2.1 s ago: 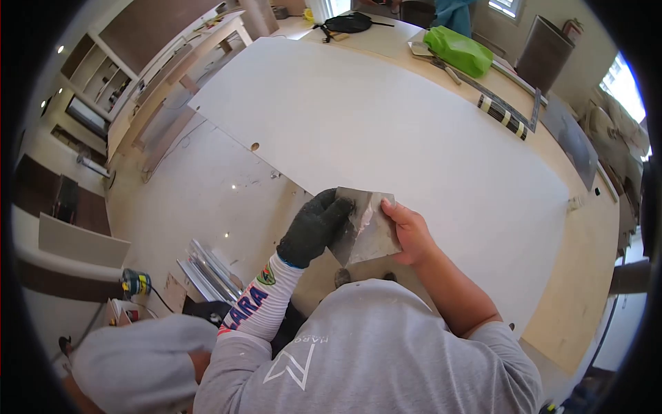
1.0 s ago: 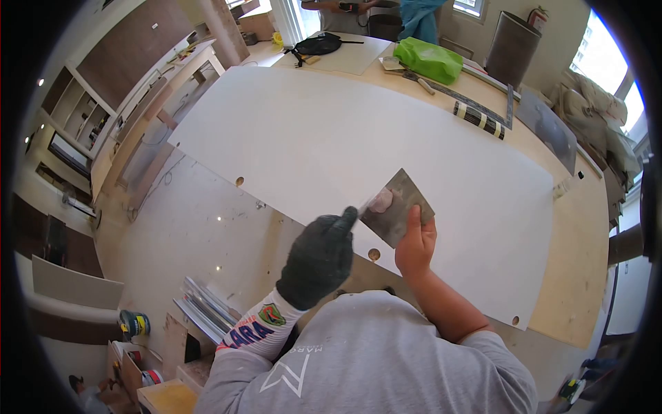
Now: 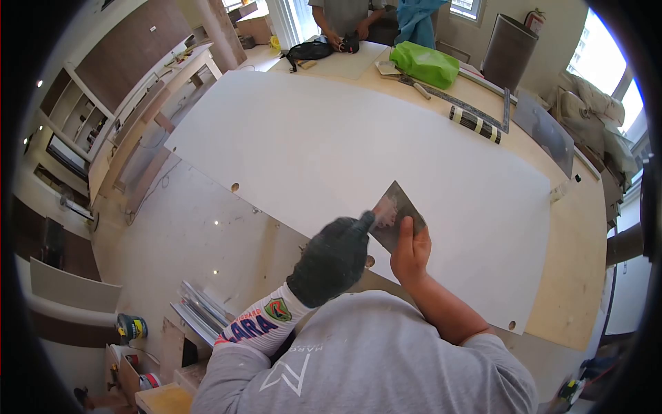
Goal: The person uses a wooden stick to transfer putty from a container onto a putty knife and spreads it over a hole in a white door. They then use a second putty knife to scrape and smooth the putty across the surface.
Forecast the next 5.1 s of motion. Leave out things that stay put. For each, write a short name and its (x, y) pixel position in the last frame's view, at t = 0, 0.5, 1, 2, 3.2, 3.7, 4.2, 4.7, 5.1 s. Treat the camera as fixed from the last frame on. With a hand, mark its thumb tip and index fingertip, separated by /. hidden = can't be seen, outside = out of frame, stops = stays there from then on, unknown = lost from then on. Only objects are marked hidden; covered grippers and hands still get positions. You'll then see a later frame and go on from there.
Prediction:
flat metal putty scraper: (375, 217) (372, 213) (361, 232) (332, 252) (373, 226) (379, 229) (375, 229) (351, 242) (345, 227)
flat metal putty scraper: (397, 215) (397, 212) (402, 203) (368, 253) (395, 222) (402, 224) (397, 227) (401, 213) (373, 247)
left hand: (366, 243)/(373, 217) (355, 240)/(369, 213) (348, 254)/(367, 231) (333, 238)/(334, 232) (361, 254)/(369, 227) (367, 253)/(376, 227) (359, 251)/(366, 225) (339, 263)/(351, 242) (334, 243)/(347, 221)
right hand: (407, 218)/(396, 208) (416, 202)/(396, 194) (422, 198)/(409, 191) (381, 235)/(361, 236) (408, 223)/(397, 212) (414, 227)/(404, 216) (416, 217)/(402, 211) (421, 208)/(410, 200) (382, 230)/(369, 226)

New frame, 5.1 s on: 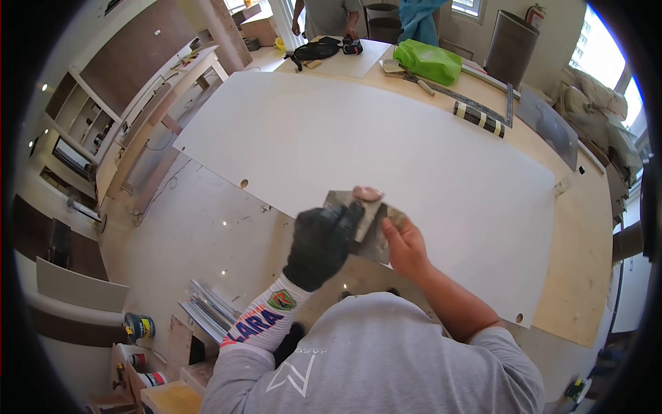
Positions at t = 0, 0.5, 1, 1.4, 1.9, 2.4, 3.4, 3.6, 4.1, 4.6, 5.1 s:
flat metal putty scraper: (353, 212) (348, 240) (341, 221) (350, 219) (315, 230) (282, 252) (238, 228) (269, 244) (267, 251) (295, 230) (309, 234)
flat metal putty scraper: (380, 233) (375, 244) (383, 217) (377, 213) (341, 218) (324, 217) (310, 232) (315, 248) (324, 209) (328, 215) (369, 226)
left hand: (342, 228)/(354, 206) (346, 225)/(349, 220) (339, 238)/(336, 221) (338, 252)/(337, 223) (318, 261)/(308, 230) (289, 275)/(282, 250) (235, 241)/(219, 219) (257, 237)/(261, 230) (264, 249)/(253, 240) (289, 258)/(288, 238) (298, 243)/(307, 229)
right hand: (388, 216)/(376, 213) (385, 223)/(367, 226) (403, 206)/(391, 203) (390, 211)/(381, 204) (352, 215)/(341, 208) (332, 203)/(318, 206) (318, 215)/(308, 213) (312, 221)/(297, 226) (333, 192)/(317, 194) (339, 200)/(330, 198) (381, 212)/(374, 209)

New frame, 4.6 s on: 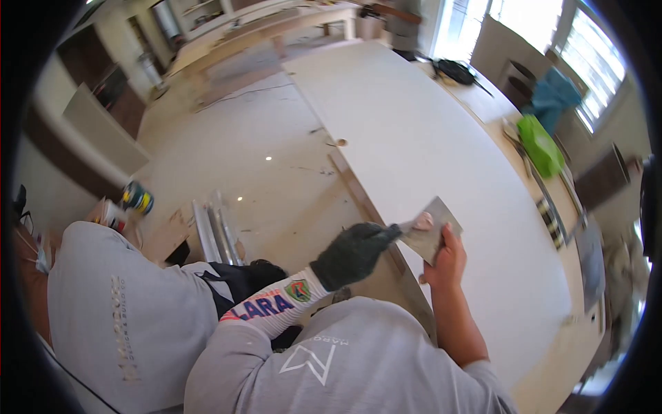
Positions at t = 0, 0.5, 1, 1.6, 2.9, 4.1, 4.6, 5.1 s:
flat metal putty scraper: (405, 227) (412, 237) (481, 290) (492, 311) (417, 327) (456, 310) (404, 297) (420, 297)
flat metal putty scraper: (430, 230) (450, 259) (489, 286) (489, 302) (478, 319) (471, 296) (482, 288) (479, 291)
left hand: (381, 246)/(396, 230) (396, 238)/(415, 232) (464, 303)/(475, 291) (471, 322)/(493, 311) (431, 318)/(419, 296) (444, 315)/(460, 310) (401, 304)/(396, 298) (418, 309)/(418, 296)
right hand: (449, 225)/(440, 217) (468, 255)/(460, 247) (499, 288)/(492, 281) (503, 297)/(493, 291) (493, 310)/(479, 303) (484, 287)/(475, 282) (492, 284)/(483, 279) (490, 286)/(481, 282)

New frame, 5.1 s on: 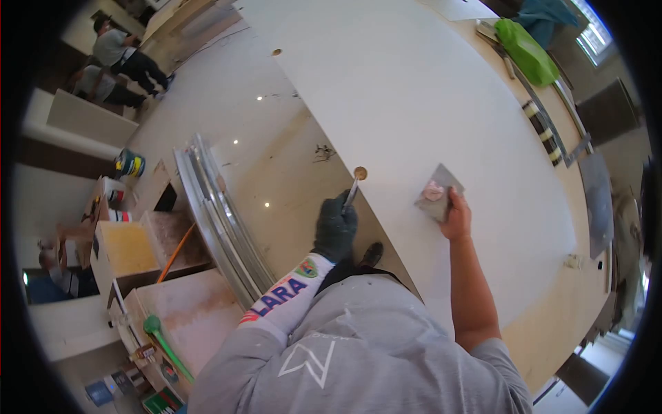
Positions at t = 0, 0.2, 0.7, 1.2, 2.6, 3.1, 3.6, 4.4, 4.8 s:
flat metal putty scraper: (352, 194) (371, 206) (381, 235) (348, 198) (380, 229) (343, 201) (326, 183) (334, 190) (350, 200)
flat metal putty scraper: (440, 194) (417, 203) (418, 211) (450, 208) (420, 208) (435, 200) (432, 200) (421, 200) (418, 201)
left hand: (350, 209)/(348, 192) (352, 219)/(364, 204) (372, 248)/(382, 235) (351, 211)/(341, 194) (368, 236)/(366, 222) (338, 195)/(333, 187) (322, 175)/(313, 167) (331, 195)/(328, 186) (353, 210)/(350, 197)
right hand: (453, 188)/(442, 183) (432, 194)/(422, 190) (436, 199)/(426, 193) (466, 203)/(456, 199) (438, 201)/(428, 195) (447, 193)/(434, 188) (445, 194)/(432, 188) (431, 192)/(417, 187) (429, 193)/(416, 188)

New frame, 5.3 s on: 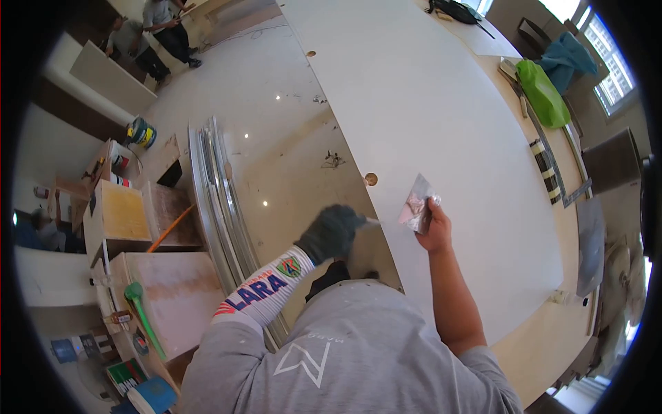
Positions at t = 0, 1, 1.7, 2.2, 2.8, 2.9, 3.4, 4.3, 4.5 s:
flat metal putty scraper: (365, 221) hidden (382, 186) (400, 197) (370, 187) (369, 183) (372, 191) (355, 201) (351, 204)
flat metal putty scraper: (418, 204) (430, 209) (427, 210) (418, 207) (419, 213) (419, 213) (417, 214) (422, 216) (423, 217)
left hand: (355, 227)/(360, 217) (376, 181)/(372, 177) (376, 184)/(373, 176) (381, 201)/(390, 192) (360, 198)/(360, 190) (361, 195)/(362, 188) (366, 201)/(367, 194) (361, 207)/(361, 199) (346, 196)/(343, 195)

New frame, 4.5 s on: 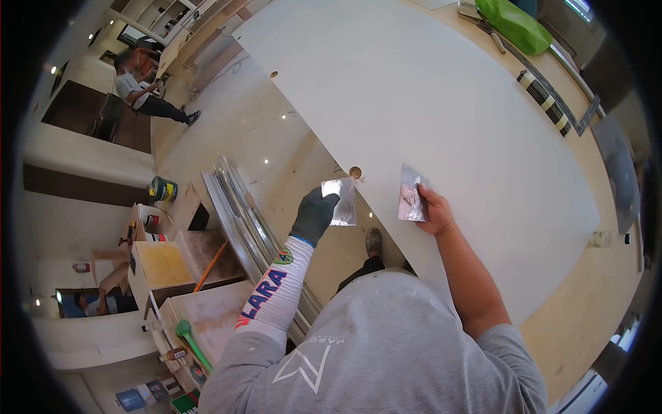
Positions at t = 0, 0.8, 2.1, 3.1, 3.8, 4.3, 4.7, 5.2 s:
flat metal putty scraper: (340, 202) (361, 198) (332, 181) (349, 192) hidden hidden hidden hidden
left hand: (332, 196)/(331, 195) (357, 193)/(356, 186) (330, 194)/(335, 178) (342, 207)/(345, 193) (338, 170)/(341, 167) stops

